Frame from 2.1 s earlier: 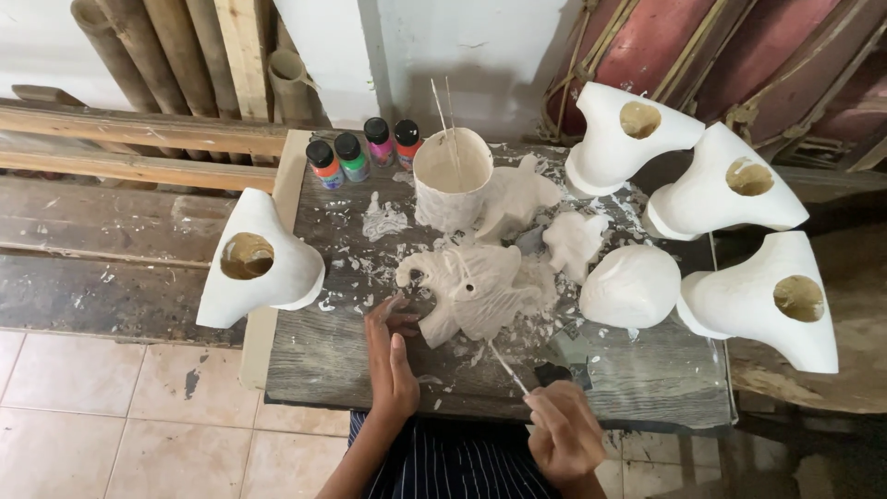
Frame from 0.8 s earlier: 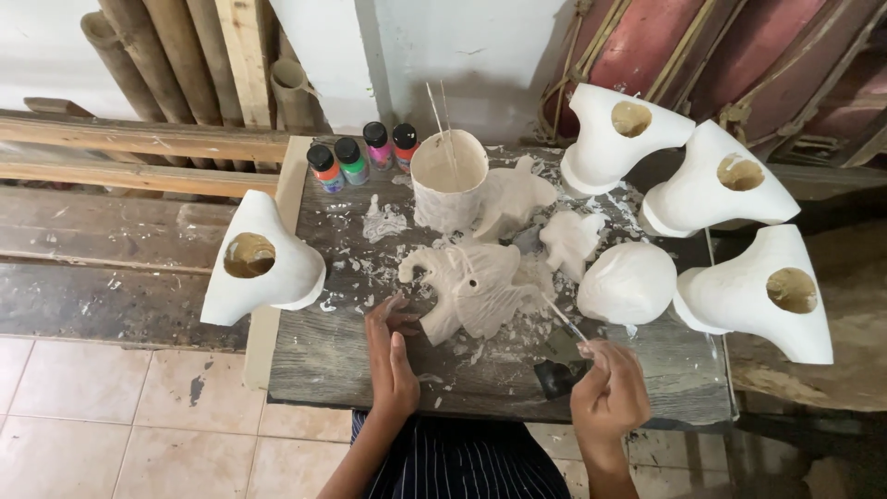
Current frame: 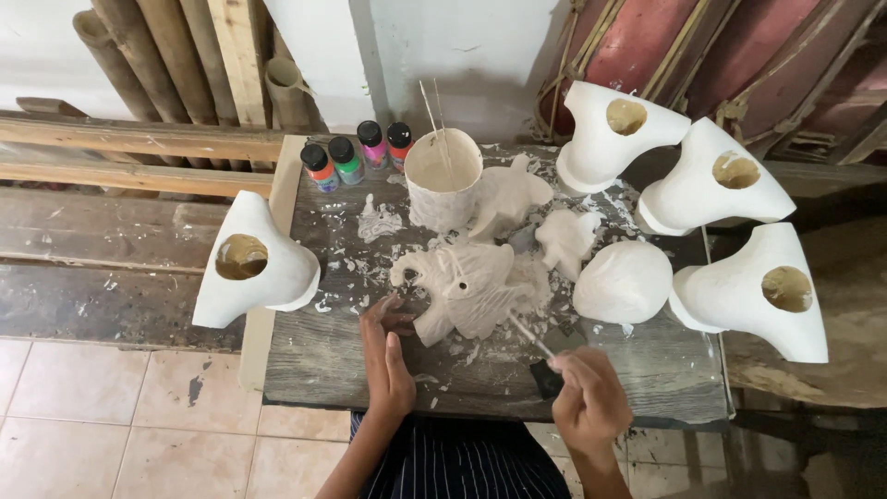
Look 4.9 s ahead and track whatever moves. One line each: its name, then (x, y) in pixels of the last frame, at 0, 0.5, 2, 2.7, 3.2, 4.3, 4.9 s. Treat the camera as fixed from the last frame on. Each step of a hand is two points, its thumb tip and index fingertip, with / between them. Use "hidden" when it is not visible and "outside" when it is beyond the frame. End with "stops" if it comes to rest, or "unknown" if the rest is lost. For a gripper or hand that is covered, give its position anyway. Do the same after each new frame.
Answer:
thin paintbrush: (541, 345) (534, 355) (500, 378) (541, 334) (489, 373) (475, 382) (475, 380)
right hand: (565, 372)/(558, 366) (560, 386)/(550, 380) (519, 414)/(515, 396) (561, 375)/(557, 365) (517, 409)/(504, 403) (489, 416)/(485, 405) (494, 412)/(486, 405)

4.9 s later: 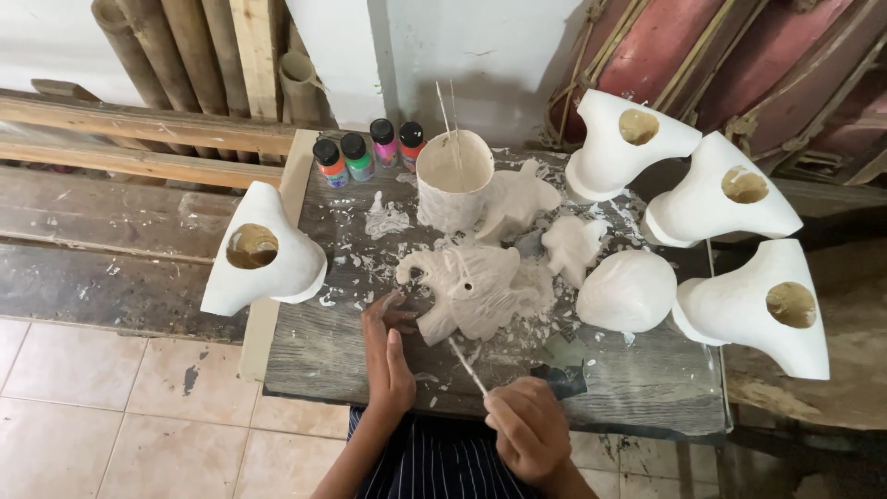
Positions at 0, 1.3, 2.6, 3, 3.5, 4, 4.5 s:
thin paintbrush: (477, 381) (508, 351) (542, 330) (539, 332) (542, 322) (546, 319) (530, 332)
right hand: (494, 414)/(486, 406) (537, 384)/(521, 385) (573, 359)/(566, 350) (576, 362)/(569, 353) (579, 350)/(573, 342) (575, 347)/(570, 337) (560, 360)/(551, 355)

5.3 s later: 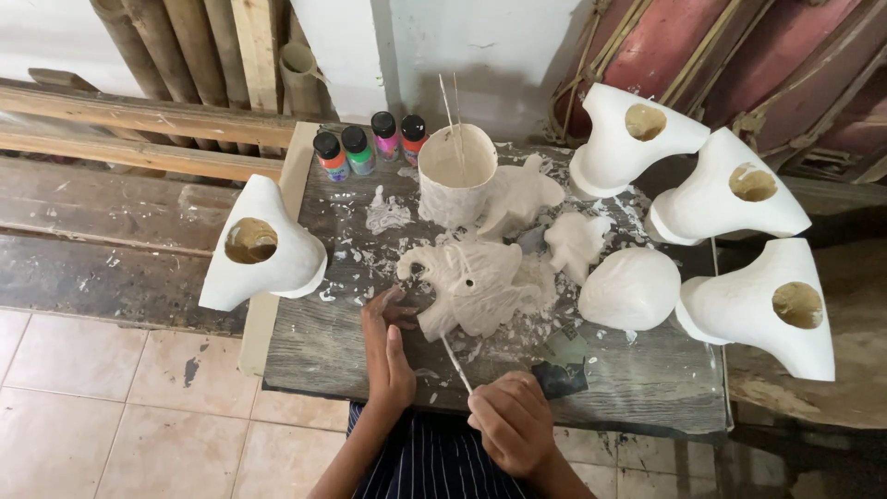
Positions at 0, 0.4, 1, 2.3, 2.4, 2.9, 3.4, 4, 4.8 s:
thin paintbrush: (463, 378) (449, 382) (481, 356) (464, 382) (462, 379) (485, 350) (469, 352) (471, 342) (463, 327)
right hand: (474, 415)/(470, 402) (466, 413)/(459, 405) (508, 383)/(495, 375) (492, 408)/(477, 405) (491, 406)/(477, 404) (508, 381)/(500, 370) (487, 376)/(480, 372) (498, 362)/(486, 362) (481, 352)/(477, 348)

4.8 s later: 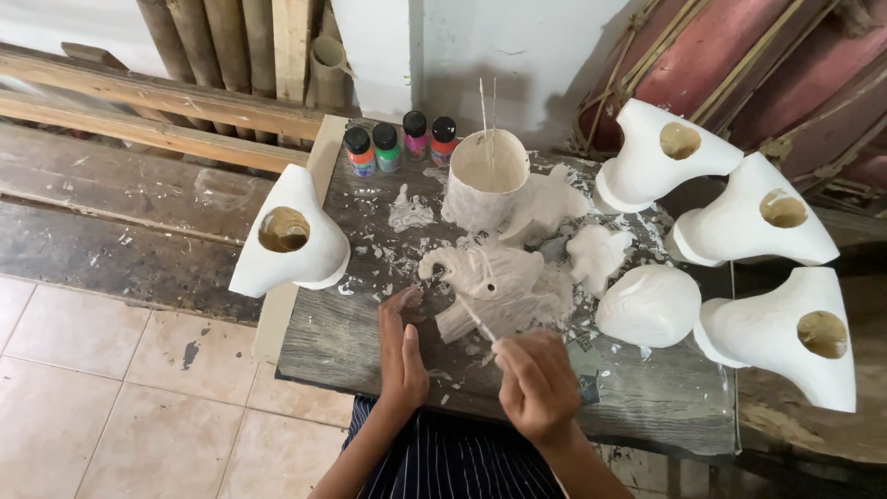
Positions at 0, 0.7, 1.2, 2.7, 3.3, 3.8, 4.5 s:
thin paintbrush: (485, 330) (475, 348) (500, 329) (493, 349) (469, 376) (513, 323) (567, 266)
right hand: (502, 356)/(498, 352) (499, 365)/(487, 363) (526, 356)/(519, 351) (524, 372)/(514, 371) (489, 397)/(482, 390) (551, 342)/(539, 339) (623, 263)/(603, 265)

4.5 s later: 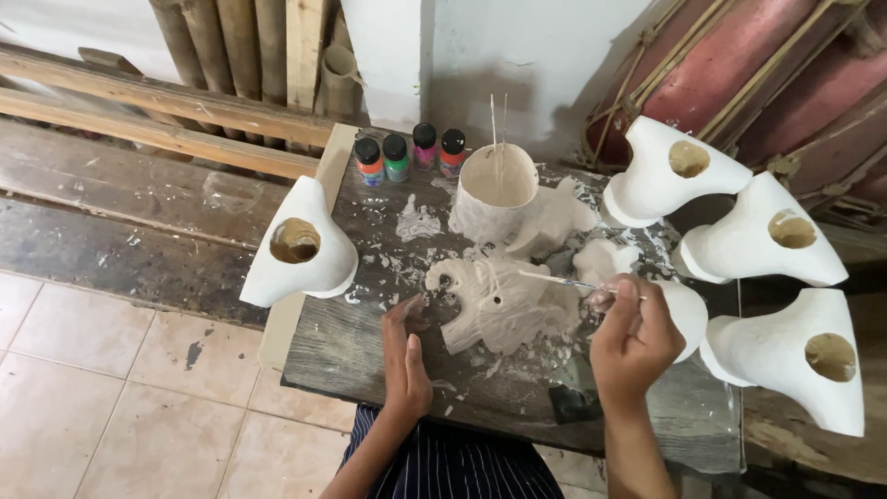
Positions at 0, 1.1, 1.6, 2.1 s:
thin paintbrush: (574, 284) (582, 263) (531, 296) (572, 263)
right hand: (630, 283)/(610, 284) (639, 272)/(623, 267) (577, 290)/(560, 292) (624, 274)/(606, 271)

